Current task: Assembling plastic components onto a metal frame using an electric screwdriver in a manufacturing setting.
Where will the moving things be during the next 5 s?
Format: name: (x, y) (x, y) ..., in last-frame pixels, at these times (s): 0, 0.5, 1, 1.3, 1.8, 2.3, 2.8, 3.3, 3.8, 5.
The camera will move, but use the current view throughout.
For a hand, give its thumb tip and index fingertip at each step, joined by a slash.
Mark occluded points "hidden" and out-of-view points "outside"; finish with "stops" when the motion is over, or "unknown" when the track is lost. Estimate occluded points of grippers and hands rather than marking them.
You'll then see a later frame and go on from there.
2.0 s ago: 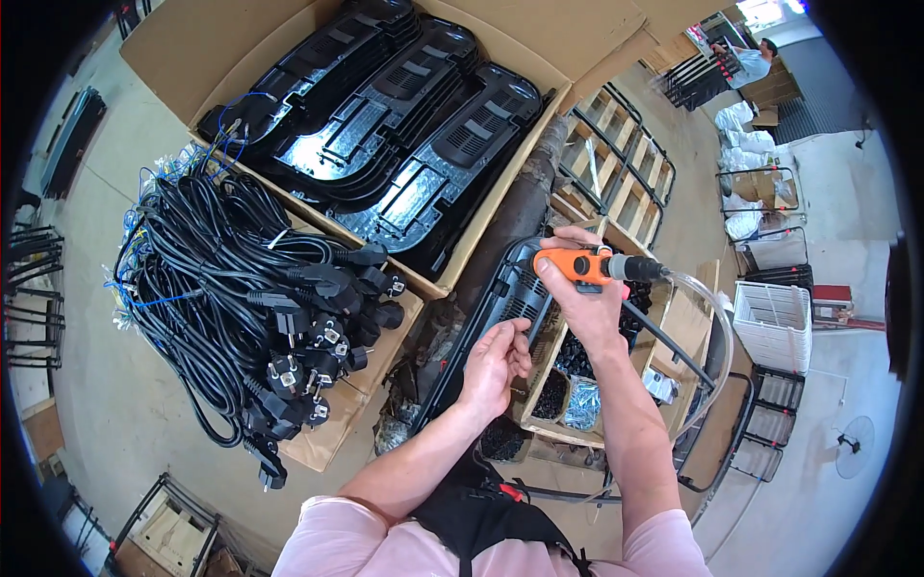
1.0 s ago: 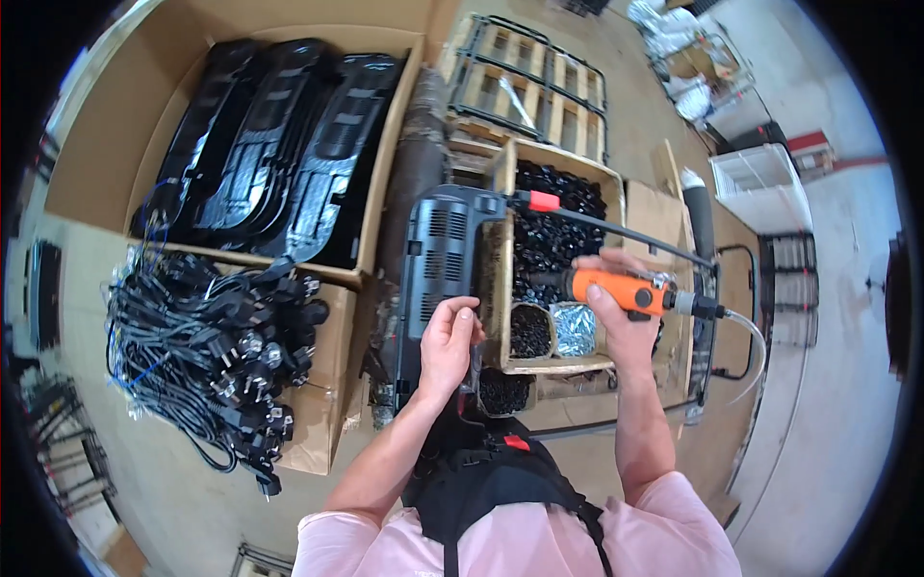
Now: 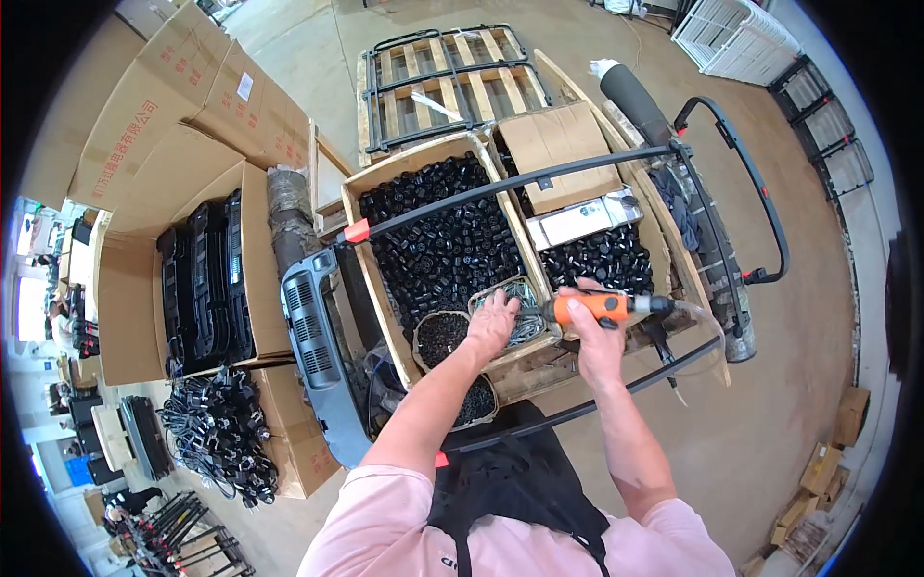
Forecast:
orange power screwdriver: (595, 307) (477, 227) (467, 242) stops
silver bolt: hidden hidden hidden hidden hidden (447, 355) (396, 422) (375, 434) (365, 439) hidden
left hand: (506, 320)/(507, 305) (510, 321)/(508, 319) (488, 317)/(491, 309) (447, 293)/(434, 284) (450, 278)/(444, 273) (432, 371)/(445, 358) (398, 432)/(410, 420) (376, 441)/(389, 430) (367, 442)/(381, 438) (355, 461)/(357, 446)
right hand: (566, 304)/(577, 282) (459, 237)/(468, 235) (522, 320)/(522, 316) (520, 320)/(520, 319) (516, 305)/(515, 300) (453, 344)/(448, 345) (394, 417)/(394, 413) (370, 434)/(370, 430) (362, 441)/(361, 433) (333, 424)/(320, 410)

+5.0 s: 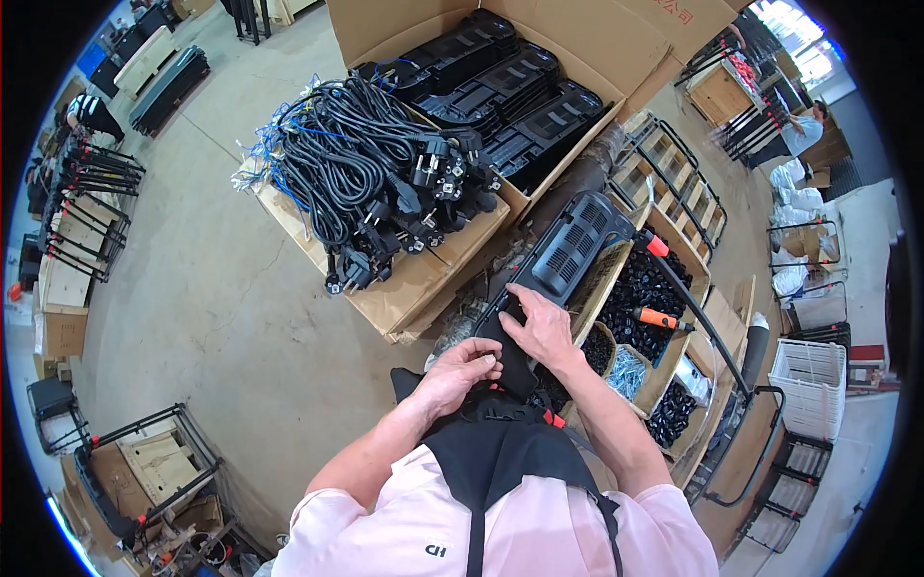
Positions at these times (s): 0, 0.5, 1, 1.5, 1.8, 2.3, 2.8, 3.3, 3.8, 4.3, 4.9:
handful of small black screws: hidden hidden hidden hidden hidden hidden hidden hidden hidden (578, 341) (582, 395)
left hand: (492, 358)/(498, 347) (503, 336)/(513, 334) (529, 327)/(538, 339) (530, 316)/(540, 331) (532, 310)/(547, 321) (513, 347)/(525, 352) (538, 358)/(545, 365) (563, 367)/(565, 373) (583, 340)/(584, 345) (576, 324)/(590, 333) (579, 379)/(589, 379)
right hand: (509, 312)/(513, 292) (546, 293)/(528, 289) (548, 308)/(526, 304) (548, 334)/(549, 314) (569, 270)/(574, 255) (563, 224)/(562, 213) (603, 319)/(603, 314) (578, 357)/(567, 346) (584, 353)/(582, 345) (621, 351)/(618, 339) (635, 310)/(645, 309)

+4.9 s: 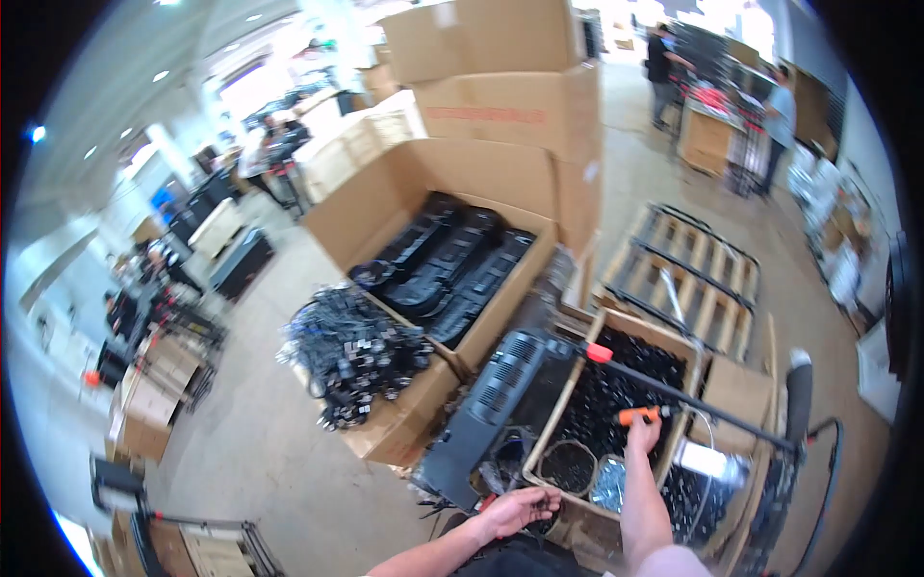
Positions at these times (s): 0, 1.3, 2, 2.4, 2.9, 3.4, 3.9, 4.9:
orange power screwdriver: (640, 415) (548, 440) (503, 416) (499, 401) (495, 370) (506, 334) (496, 326) (470, 393)
handful of small black screws: (540, 503) (520, 443) (492, 422) (490, 414) (492, 413) hidden hidden (470, 421)
left hand: (531, 489)/(547, 489) (517, 418)/(524, 423) (488, 399)/(497, 403) (484, 393)/(498, 391) (486, 393)/(503, 391) (492, 428)/(504, 431) (486, 429)/(498, 432) (465, 402)/(477, 403)
right hand: (618, 408)/(633, 403) (533, 431)/(555, 407) (500, 417)/(524, 395) (495, 403)/(520, 382) (488, 371)/(509, 349) (495, 339)/(512, 321) (486, 334)/(499, 319) (468, 398)/(488, 376)

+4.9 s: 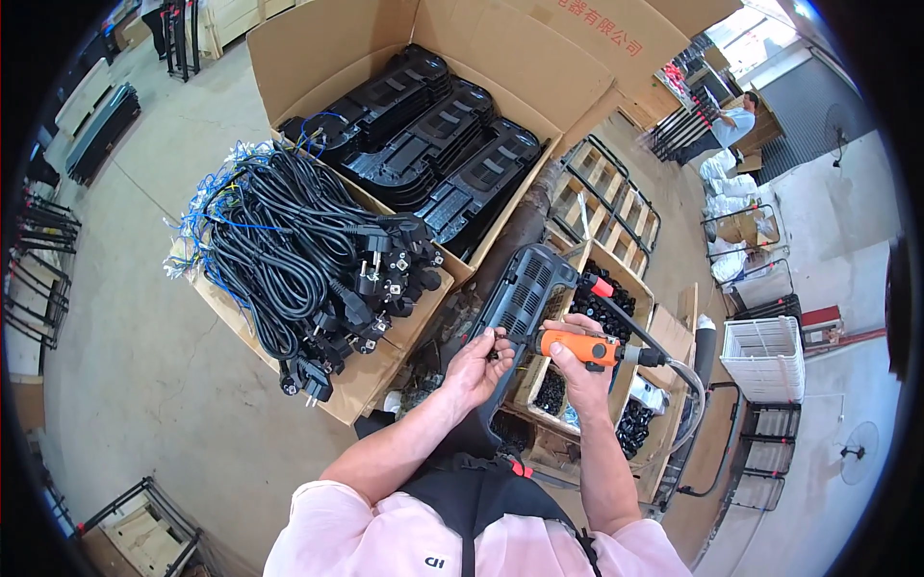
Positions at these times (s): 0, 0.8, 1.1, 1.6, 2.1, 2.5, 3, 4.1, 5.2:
orange power screwdriver: (580, 348) (581, 317) (573, 291) (565, 280) (561, 302) (569, 433) (555, 477) (529, 477) (536, 369)
left hand: (488, 329)/(502, 332) (506, 357)/(520, 358) (510, 375)/(519, 386) (499, 384)/(509, 388) (493, 392)/(502, 400) (479, 395)/(491, 400) (457, 458)/(469, 455) (437, 439)/(459, 439) (451, 425)/(462, 421)
right hand: (554, 346)/(569, 319) (554, 312)/(572, 290) (548, 289)/(565, 268) (536, 281)/(549, 263) (533, 306)/(548, 281) (548, 437)/(562, 404) (535, 485)/(542, 454) (510, 479)/(523, 445) (509, 377)/(520, 342)

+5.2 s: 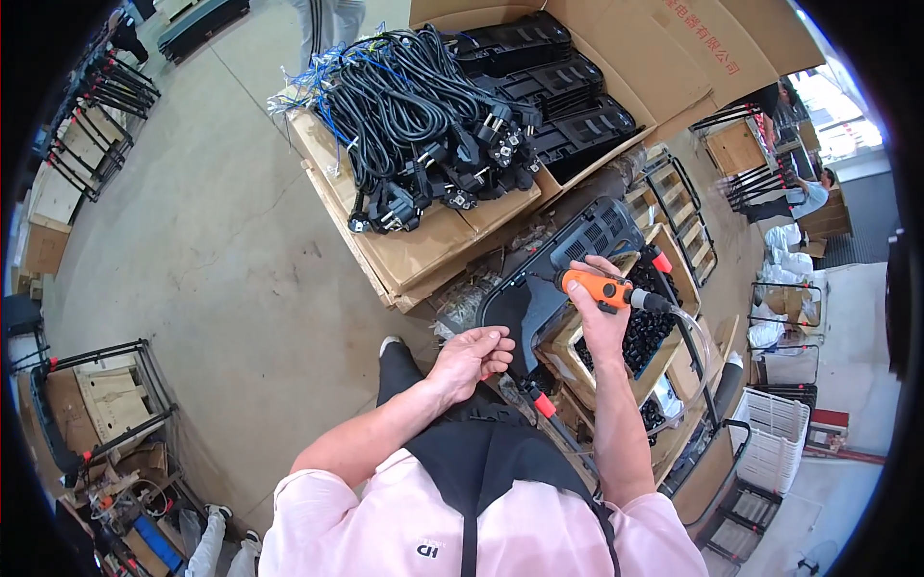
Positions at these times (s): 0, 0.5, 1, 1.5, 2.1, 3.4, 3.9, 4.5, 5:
orange power screwdriver: (598, 288) (589, 282) (590, 284) (600, 333) (578, 311) (592, 527) (547, 475) (561, 441) (561, 441)
left hand: (495, 330)/(505, 332) (495, 321)/(505, 331) (510, 311)/(523, 319) (507, 297)/(520, 306) (514, 295)/(525, 293) (600, 324)/(609, 345) (553, 412)/(536, 400) (557, 400)/(530, 401) (576, 406)/(567, 400)
right hand: (572, 287)/(590, 260) (563, 282)/(577, 257) (563, 284)/(579, 256) (571, 333)/(590, 300) (550, 310)/(571, 282) (576, 521)/(590, 512) (546, 467)/(541, 463) (542, 451)/(532, 451) (682, 315)/(689, 310)

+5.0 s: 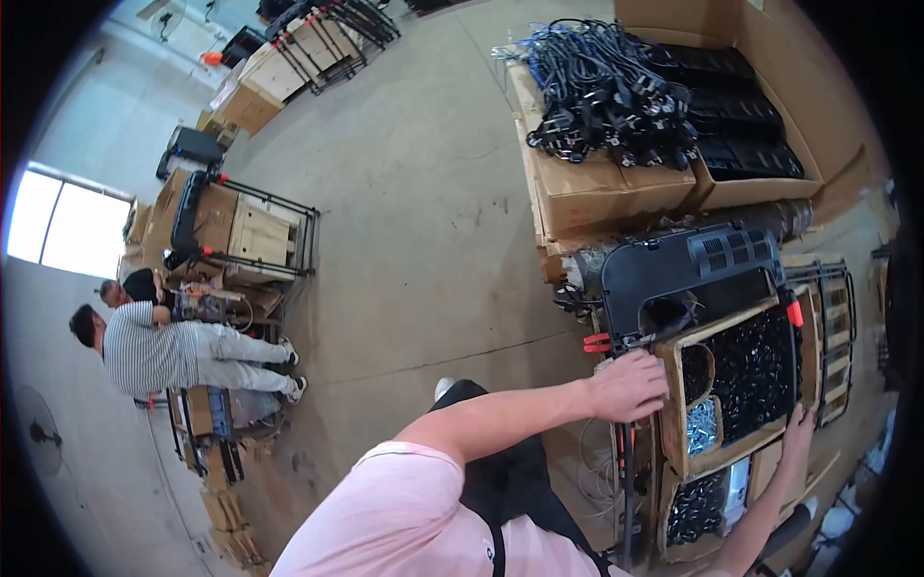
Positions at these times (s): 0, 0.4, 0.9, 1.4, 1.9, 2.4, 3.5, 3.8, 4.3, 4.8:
black metal frame with vented plastic housing: (690, 263) (699, 264) (691, 191) (517, 50) (567, 151) (611, 241) (644, 336) stops
left hand: (657, 409)/(651, 398) (643, 391)/(639, 405) (590, 371)/(596, 393) (421, 232)/(439, 245) (416, 162)/(423, 160) (492, 121)/(493, 116) (408, 294)/(407, 297) (412, 294)/(410, 294) (411, 293)/(407, 295) (413, 307)/(412, 314)

